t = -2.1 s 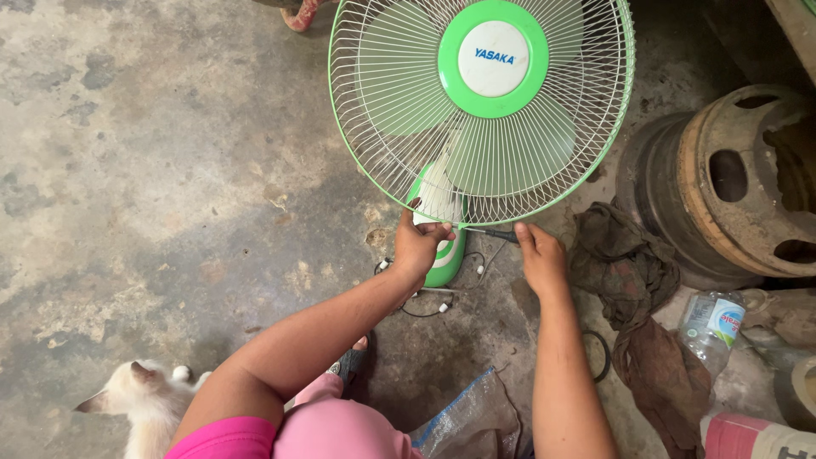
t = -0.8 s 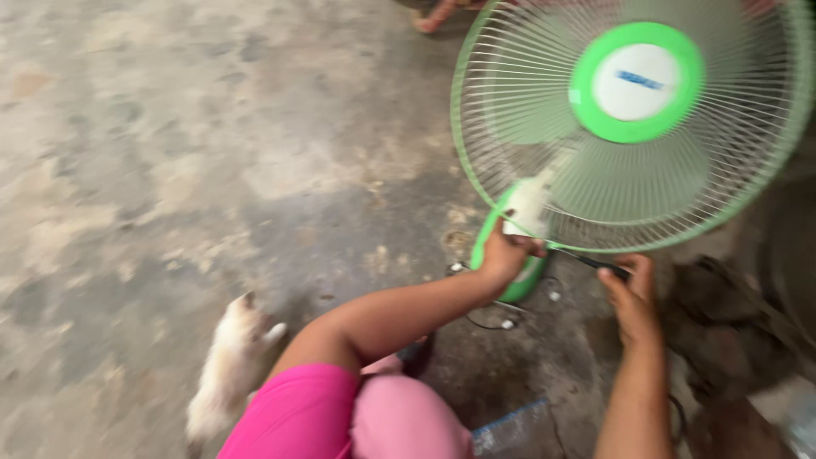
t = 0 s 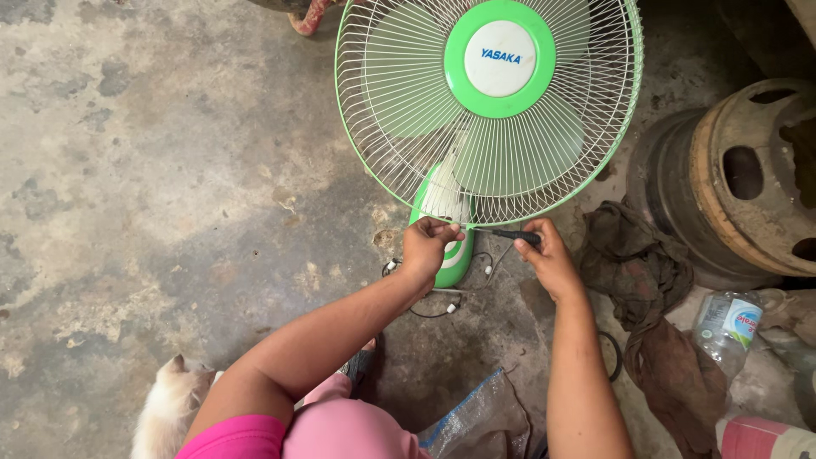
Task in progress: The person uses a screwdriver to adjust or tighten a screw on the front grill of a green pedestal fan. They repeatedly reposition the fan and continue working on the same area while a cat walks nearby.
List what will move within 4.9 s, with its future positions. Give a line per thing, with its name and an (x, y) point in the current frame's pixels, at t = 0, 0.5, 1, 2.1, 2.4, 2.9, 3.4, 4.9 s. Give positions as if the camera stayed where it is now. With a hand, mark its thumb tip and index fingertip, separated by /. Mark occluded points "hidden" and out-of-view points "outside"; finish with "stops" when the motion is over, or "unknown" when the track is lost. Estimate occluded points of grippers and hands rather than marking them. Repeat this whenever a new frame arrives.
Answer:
left hand: (456, 226)/(452, 224) (454, 226)/(452, 225) (421, 208)/(426, 207) (429, 213)/(425, 217) (427, 210)/(423, 213) (429, 210)/(426, 212) (428, 209)/(426, 211) (440, 223)/(424, 210)
right hand: (515, 240)/(523, 234) (515, 244)/(522, 236) (516, 248)/(522, 233) (512, 245)/(519, 234) (510, 237)/(511, 254) (514, 227)/(517, 228) (512, 237)/(516, 234) (512, 226)/(510, 230)

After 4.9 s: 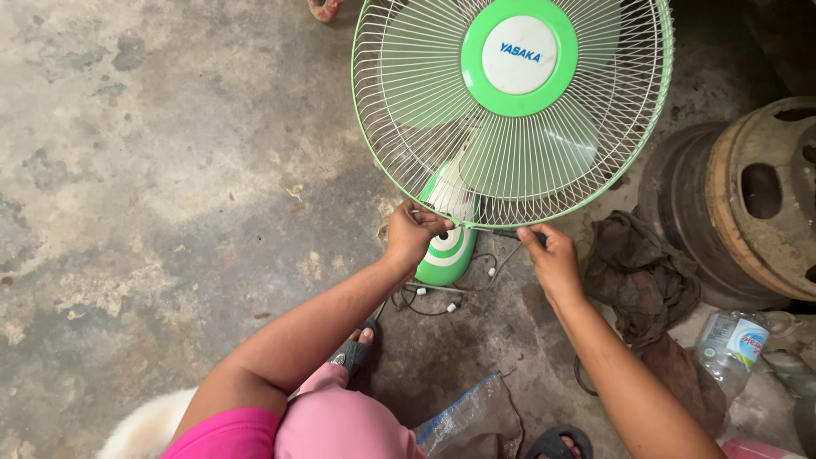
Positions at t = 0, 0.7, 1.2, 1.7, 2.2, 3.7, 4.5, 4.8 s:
black-handled screwdriver: (509, 233) (502, 249) (508, 236) (501, 241) (506, 241) (558, 253) (762, 31) (758, 28)
left hand: (449, 224)/(433, 210) (454, 226)/(431, 208) (452, 223)/(436, 215) (455, 225)/(444, 218) (455, 223)/(443, 216) (452, 223)/(442, 218) (466, 229)/(437, 197) (466, 227)/(437, 199)
right hand: (520, 232)/(518, 235) (511, 241)/(511, 268) (514, 243)/(517, 239) (517, 240)/(511, 250) (509, 245)/(511, 244) (544, 256)/(558, 245) (712, 51)/(716, 56) (686, 59)/(726, 52)

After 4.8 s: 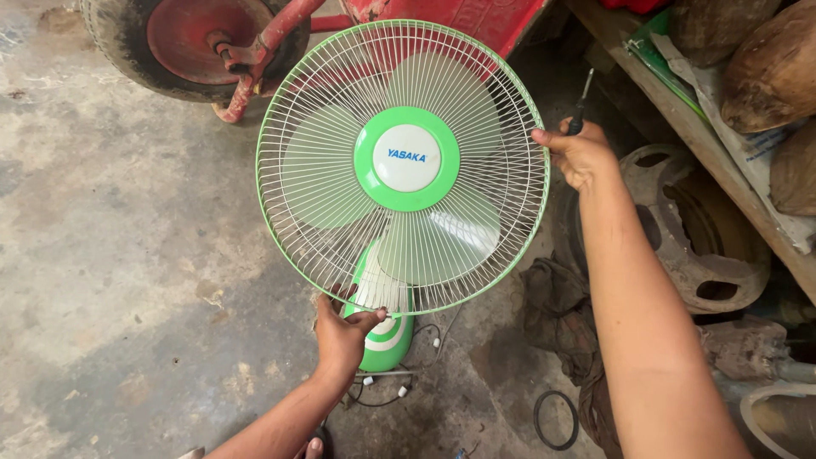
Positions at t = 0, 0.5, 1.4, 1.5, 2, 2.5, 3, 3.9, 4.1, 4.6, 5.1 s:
black-handled screwdriver: (580, 108) (586, 115) (574, 110) (564, 101) (570, 98) (526, 297) (458, 337) (430, 322) stops
left hand: (379, 312)/(348, 287) (373, 312)/(341, 287) (373, 316)/(341, 292) (368, 315)/(336, 291) (303, 257)/(273, 234) (336, 301)/(336, 290) (374, 319)/(377, 314) (378, 311)/(378, 315) stops
right hand: (537, 134)/(564, 127) (553, 130)/(566, 133) (546, 112)/(552, 123) (533, 110)/(547, 121) (532, 111)/(542, 112) (521, 303)/(519, 299) (462, 342)/(462, 332) (434, 329)/(434, 318) stops

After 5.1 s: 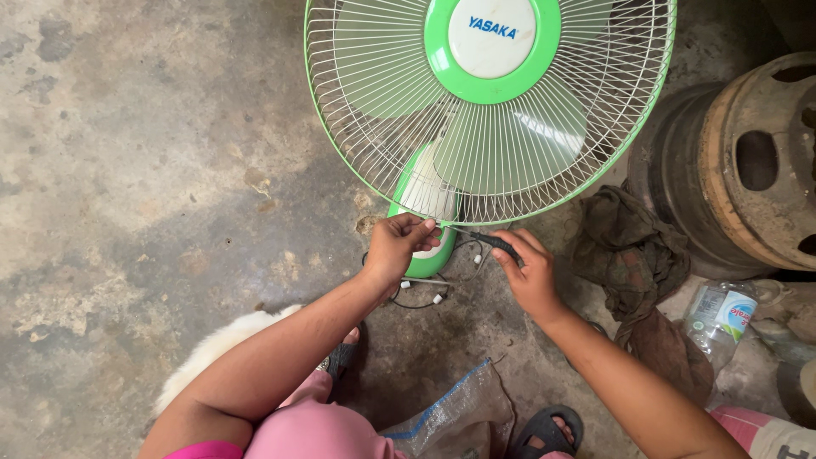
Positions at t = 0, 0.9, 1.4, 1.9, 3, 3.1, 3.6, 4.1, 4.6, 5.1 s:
left hand: (431, 221)/(436, 227) (435, 223)/(435, 230) (429, 221)/(430, 227) (432, 222)/(431, 229) (410, 209)/(409, 211) (410, 209)/(409, 212) (411, 211)/(409, 213) (425, 224)/(418, 216) stops
right hand: (493, 250)/(494, 234) (496, 245)/(490, 232) (502, 235)/(503, 241) (503, 233)/(496, 237) (501, 238)/(493, 229) (503, 234)/(494, 230) (506, 228)/(499, 253) (496, 246)/(496, 237) (500, 236)/(497, 254) (493, 244)/(491, 242)

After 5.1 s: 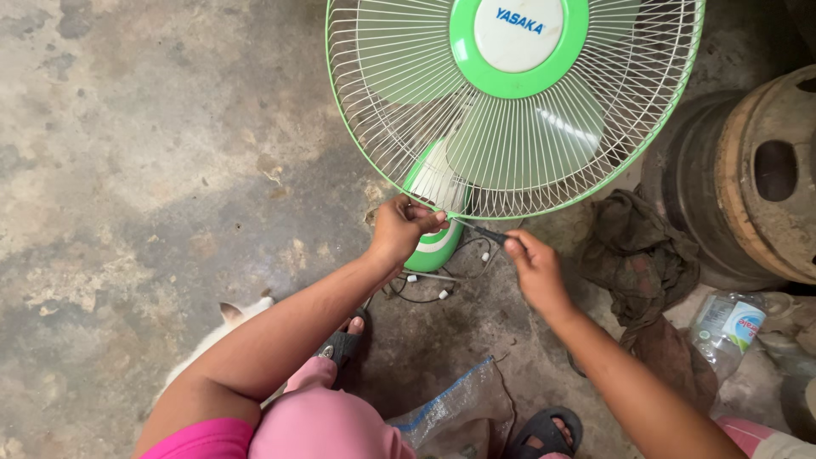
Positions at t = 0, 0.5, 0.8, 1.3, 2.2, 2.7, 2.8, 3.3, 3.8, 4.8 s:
black-handled screwdriver: (490, 233) (496, 230) (494, 228) (498, 234) (491, 240) (490, 227) (487, 227) (490, 231) (488, 237) (494, 278)
green and white electric fan: (509, 69) (508, 69) (510, 66) (511, 69) (512, 68) (511, 70) (511, 70) (507, 70) (510, 70) (503, 49)
left hand: (440, 214)/(430, 210) (441, 215)/(438, 218) (444, 214)/(442, 223) (443, 212)/(442, 221) (443, 213)/(442, 222) (443, 213)/(441, 221) (442, 213)/(440, 221) (435, 207)/(432, 214) (435, 208)/(433, 214) (416, 209)/(418, 203)
right hand: (505, 240)/(503, 239) (511, 233)/(507, 235) (508, 234)/(505, 231) (510, 223)/(501, 245) (504, 231)/(500, 248) (505, 227)/(499, 241) (506, 222)/(501, 241) (498, 237)/(497, 232) (500, 229)/(492, 252) (489, 276)/(494, 270)

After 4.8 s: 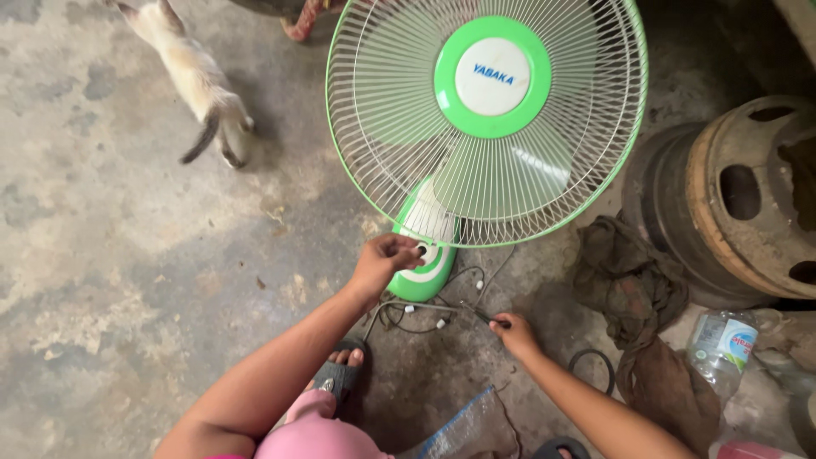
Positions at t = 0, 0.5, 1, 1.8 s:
green and white electric fan: (483, 112) (485, 122) (485, 122) (493, 128)
left hand: (413, 253)/(415, 247) (332, 204)/(342, 224) (348, 198)/(358, 241) (340, 197)/(350, 197)
right hand: (487, 318)/(492, 312) (571, 236)/(560, 251) (620, 242)/(566, 265) (484, 239)/(491, 227)

